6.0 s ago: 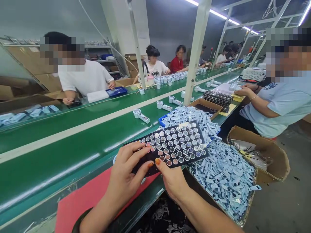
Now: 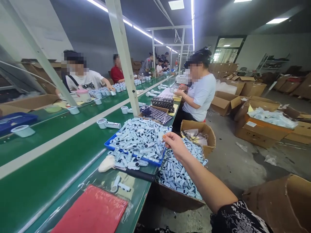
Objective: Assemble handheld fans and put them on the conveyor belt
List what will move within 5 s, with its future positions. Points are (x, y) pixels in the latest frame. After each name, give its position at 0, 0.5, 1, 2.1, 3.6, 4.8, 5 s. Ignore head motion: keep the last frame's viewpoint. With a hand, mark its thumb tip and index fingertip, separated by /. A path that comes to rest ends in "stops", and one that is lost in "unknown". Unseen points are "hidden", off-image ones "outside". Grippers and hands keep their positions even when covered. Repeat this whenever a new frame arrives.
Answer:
small light blue plastic cover: (163, 138) (150, 159) (118, 188) outside hidden outside outside
right hand: (162, 135)/(164, 139) (144, 160)/(146, 162) (108, 200)/(114, 204) outside outside outside outside

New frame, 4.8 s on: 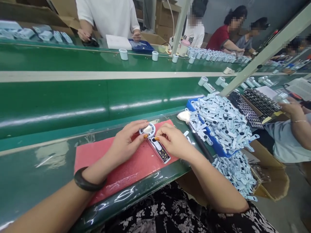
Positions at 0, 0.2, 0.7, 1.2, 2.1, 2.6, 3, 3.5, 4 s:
light blue handheld fan body: (155, 142) (154, 142) (154, 142) (152, 142) (159, 83) (194, 86) stops
left hand: (147, 134)/(150, 125) (147, 134)/(150, 125) (147, 134)/(150, 125) (147, 134)/(149, 125) (147, 74)/(151, 74) (168, 118)/(174, 112) (188, 138)/(186, 140) (185, 134)/(186, 134) unknown
right hand: (158, 137)/(159, 141) (157, 136)/(158, 140) (157, 136)/(158, 140) (158, 137)/(159, 140) (162, 157)/(163, 156) unknown

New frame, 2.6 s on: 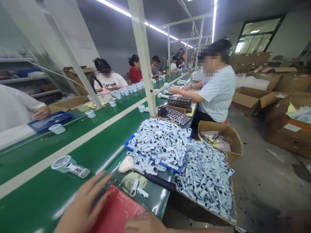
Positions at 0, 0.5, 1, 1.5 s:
left hand: (107, 191)/(112, 174) (141, 190)/(145, 191) (133, 192)/(139, 187) unknown

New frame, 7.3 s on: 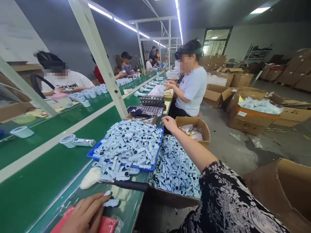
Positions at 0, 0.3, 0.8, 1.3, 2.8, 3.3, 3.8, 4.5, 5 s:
left hand: (104, 205)/(110, 197) (107, 205)/(112, 197) (107, 205)/(112, 196) (111, 204)/(119, 193) unknown
right hand: (162, 118)/(162, 119) (154, 128)/(154, 124) (168, 134)/(168, 131) (185, 151)/(182, 150) (102, 121)/(101, 121) (102, 138)/(107, 137) (103, 142)/(107, 139) (113, 119)/(112, 120) (111, 132)/(113, 130)

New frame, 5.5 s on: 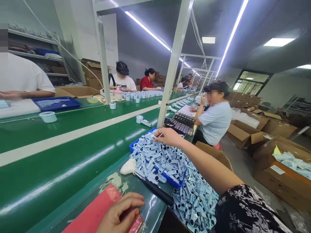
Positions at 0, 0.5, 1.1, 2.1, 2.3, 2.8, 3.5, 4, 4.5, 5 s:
small light blue plastic cover: (156, 137) (150, 162) (141, 161) (139, 161) (140, 161) (141, 165) (148, 172) stops
left hand: (138, 209)/(144, 209) (151, 163)/(147, 158) (139, 161)/(136, 160) (138, 162)/(135, 161) (140, 163)/(137, 162) (143, 164)/(139, 163) (149, 170)/(148, 162) (151, 169)/(149, 163) (152, 171)/(150, 164) (149, 170)/(146, 163)
right hand: (156, 140)/(155, 138) (151, 161)/(151, 156) (152, 159)/(147, 154) (145, 163)/(143, 162) (146, 164)/(146, 164) (148, 163)/(148, 168) (153, 161)/(153, 167) (154, 162)/(154, 168) (153, 164)/(155, 169) (153, 173)/(146, 168)

